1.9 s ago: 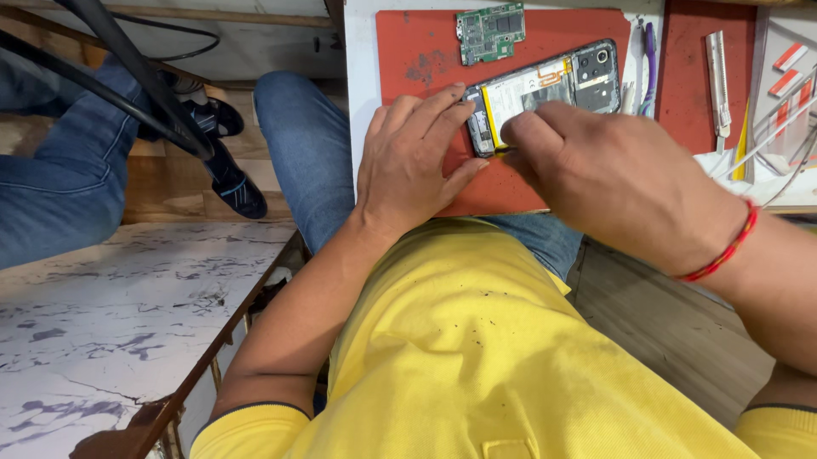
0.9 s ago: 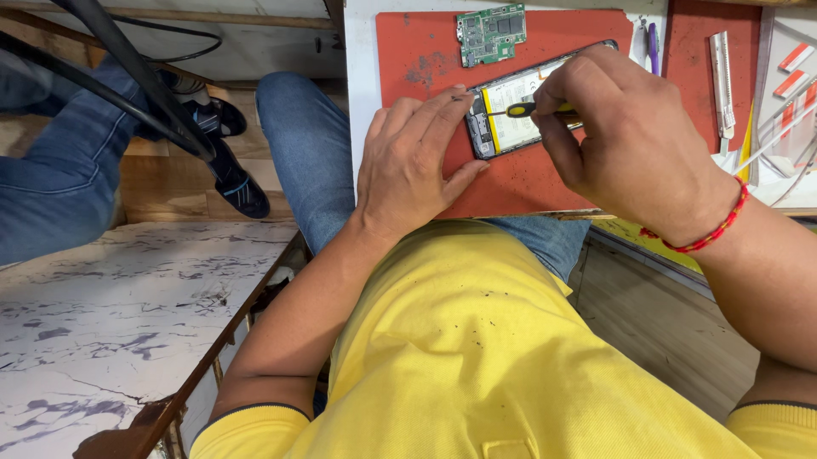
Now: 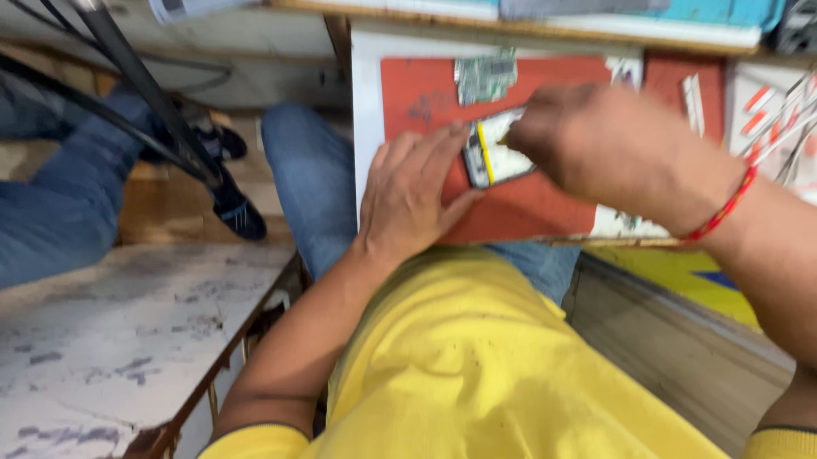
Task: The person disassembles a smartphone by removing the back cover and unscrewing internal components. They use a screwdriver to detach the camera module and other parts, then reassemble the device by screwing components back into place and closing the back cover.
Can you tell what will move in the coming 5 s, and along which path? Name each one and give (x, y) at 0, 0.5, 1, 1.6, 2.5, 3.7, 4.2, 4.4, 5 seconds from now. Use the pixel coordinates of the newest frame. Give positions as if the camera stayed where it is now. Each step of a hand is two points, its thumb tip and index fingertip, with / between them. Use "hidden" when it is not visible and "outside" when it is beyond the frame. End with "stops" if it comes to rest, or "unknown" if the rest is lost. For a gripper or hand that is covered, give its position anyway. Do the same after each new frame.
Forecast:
yellow and black screwdriver: (511, 139) (505, 138) (517, 140) (493, 142) (515, 113) (508, 105) (499, 112) (502, 112) (509, 110)
left hand: (471, 196)/(461, 125) (471, 196)/(462, 127) (473, 198)/(464, 130) (473, 195)/(463, 127) (474, 199)/(443, 188) (475, 198)/(446, 190) (478, 196)/(445, 190) (477, 197)/(445, 191) (472, 145)/(468, 114)
right hand: (536, 155)/(525, 145) (513, 147)/(531, 142) (527, 162)/(532, 142) (522, 148)/(524, 131) (531, 125)/(535, 114) (518, 111)/(519, 88) (512, 112)/(510, 90) (518, 114)/(513, 97) (520, 116)/(522, 93)

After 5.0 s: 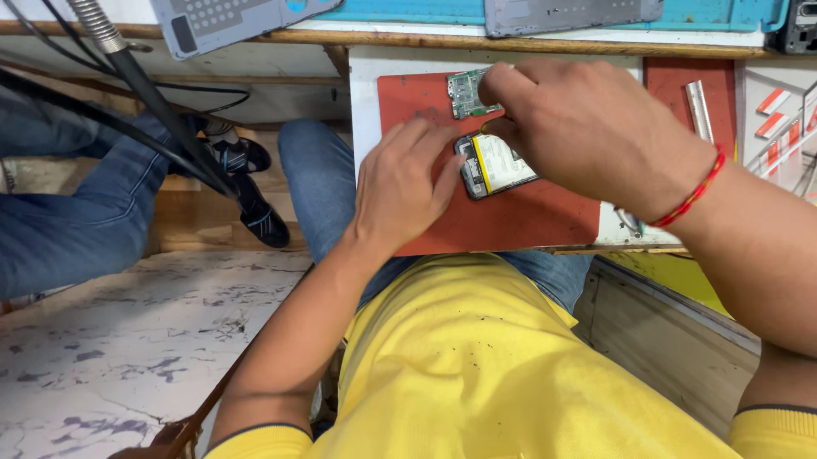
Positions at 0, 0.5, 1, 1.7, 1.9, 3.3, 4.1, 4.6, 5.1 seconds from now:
opened smartphone with exposed battery: (518, 156) (518, 153) (512, 154) (481, 187) (512, 158) (519, 165) (546, 147) stops
yellow and black screwdriver: (489, 128) (502, 126) (487, 136) hidden hidden hidden (613, 151) (611, 184) (616, 187)
left hand: (461, 160)/(456, 130) (458, 163)/(446, 143) (458, 167)/(447, 147) (393, 237)/(386, 204) (419, 212)/(413, 187) (465, 175)/(452, 159) (467, 145)/(461, 141) (478, 147)/(471, 143) (463, 148)/(459, 140)
right hand: (501, 133)/(500, 111) (506, 137)/(510, 118) (496, 146)/(503, 126) (419, 224)/(394, 202) (454, 184)/(438, 157) (500, 142)/(492, 128) (615, 157)/(642, 153) (620, 193)/(645, 193) (616, 197)/(639, 192)

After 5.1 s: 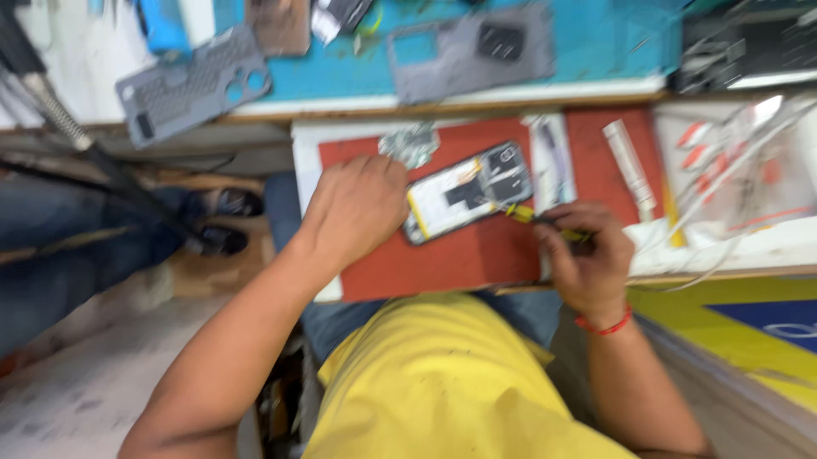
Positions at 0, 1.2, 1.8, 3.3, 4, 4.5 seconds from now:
opened smartphone with exposed battery: (466, 193) (444, 202) (447, 197) (452, 200) stops
yellow and black screwdriver: (539, 219) (460, 213) (428, 206) (481, 224) (429, 230) (417, 231)
left hand: (392, 195)/(387, 188) (389, 221)/(375, 206) (400, 234)/(380, 201) (399, 232)/(385, 190) (416, 259)/(383, 202) (413, 259)/(383, 201)
right hand: (541, 228)/(559, 223) (466, 221)/(480, 219) (437, 211)/(444, 211) (485, 229)/(500, 230) (438, 235)/(444, 239) (423, 243)/(423, 229)

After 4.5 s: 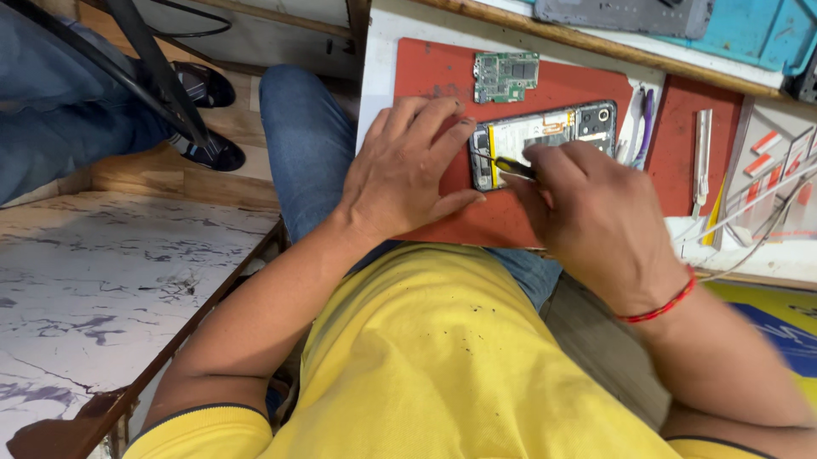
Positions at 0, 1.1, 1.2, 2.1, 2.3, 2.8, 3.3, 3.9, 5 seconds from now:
opened smartphone with exposed battery: (543, 145) (546, 149) (546, 146) (549, 167) (549, 164) (548, 155) (548, 148) (546, 141) (547, 140)
yellow and black screwdriver: (518, 168) (500, 164) (499, 165) (495, 180) hidden hidden hidden (533, 165) hidden
left hand: (474, 202)/(467, 125) (479, 201)/(476, 125) (478, 200)/(475, 125) (480, 184)/(490, 132) (488, 169)/(500, 146) (503, 165)/(504, 132) (469, 187)/(467, 140) (487, 198)/(473, 122) (488, 199)/(476, 122)
right hand: (519, 185)/(528, 168) (513, 200)/(516, 160) (520, 200)/(517, 156) (497, 195)/(493, 144) (478, 186)/(475, 67) (462, 197)/(478, 60) (527, 163)/(517, 146) (546, 179)/(546, 167) (531, 187)/(521, 163)

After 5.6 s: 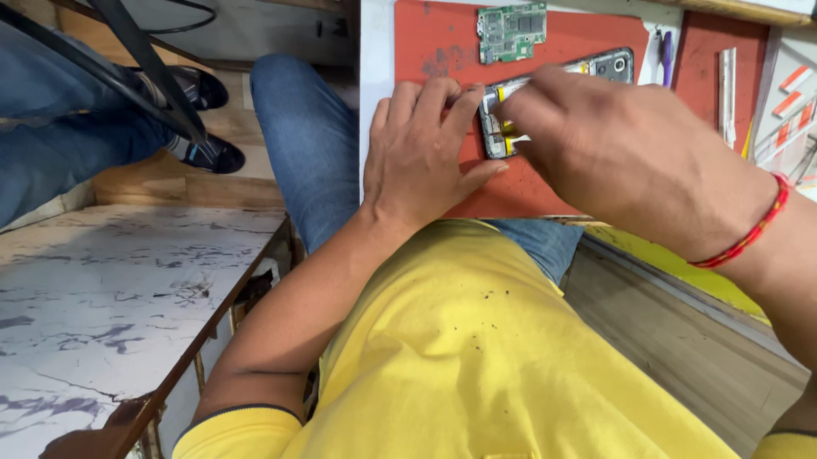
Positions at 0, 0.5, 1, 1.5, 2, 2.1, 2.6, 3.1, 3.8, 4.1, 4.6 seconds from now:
opened smartphone with exposed battery: (557, 102) (555, 103) (561, 103) (567, 106) (581, 104) (582, 104) (569, 120) (613, 127) (625, 132) (716, 98) (724, 111)
yellow and black screwdriver: (507, 126) (545, 129) (583, 132) (628, 156) (631, 166) (628, 175) (612, 151) stops
left hand: (499, 172)/(478, 88) (498, 173)/(477, 89) (475, 144)/(477, 140) (476, 133)/(473, 135) (496, 143)/(506, 111) (502, 173)/(514, 93) (493, 155)/(538, 88) (507, 164)/(492, 76) (482, 124)/(488, 88) (510, 142)/(509, 125) (518, 145)/(519, 146)
right hand: (535, 137)/(528, 112) (552, 142)/(533, 123) (599, 138)/(615, 129) (634, 159)/(668, 159) (641, 173)/(661, 174) (644, 184)/(658, 179) (588, 149)/(628, 71) (648, 145)/(640, 152) (662, 160)/(657, 158) (712, 139)/(737, 136) (715, 150)/(734, 149)

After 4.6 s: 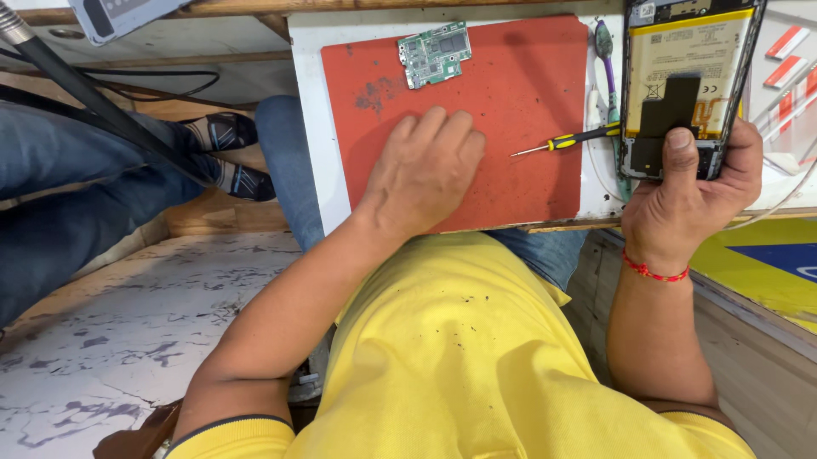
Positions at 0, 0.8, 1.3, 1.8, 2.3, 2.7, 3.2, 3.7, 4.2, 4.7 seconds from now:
opened smartphone with exposed battery: (687, 84) (678, 89) (681, 95) (675, 95) (424, 161) stops
yellow and black screwdriver: (574, 138) (574, 138) (574, 138) (574, 138) (593, 143) (584, 121) (524, 112) (523, 111) (529, 107) (520, 126)
left hand: (465, 153)/(464, 154) (482, 148)/(473, 148) (493, 52)/(480, 62) (540, 58)/(515, 27) (402, 131)/(462, 124) (371, 91)/(452, 76) (372, 86)/(454, 62) (378, 91)/(455, 63) (387, 91)/(459, 66) (393, 94)/(460, 74)
right hand: (682, 127)/(707, 123) (676, 133)/(698, 133) (676, 139)/(698, 138) (671, 141)/(694, 130) (589, 160)/(591, 134) (584, 142)/(591, 93) (532, 119)/(538, 109) (532, 121)/(530, 110) (540, 117)/(543, 109) (529, 133)/(533, 123)

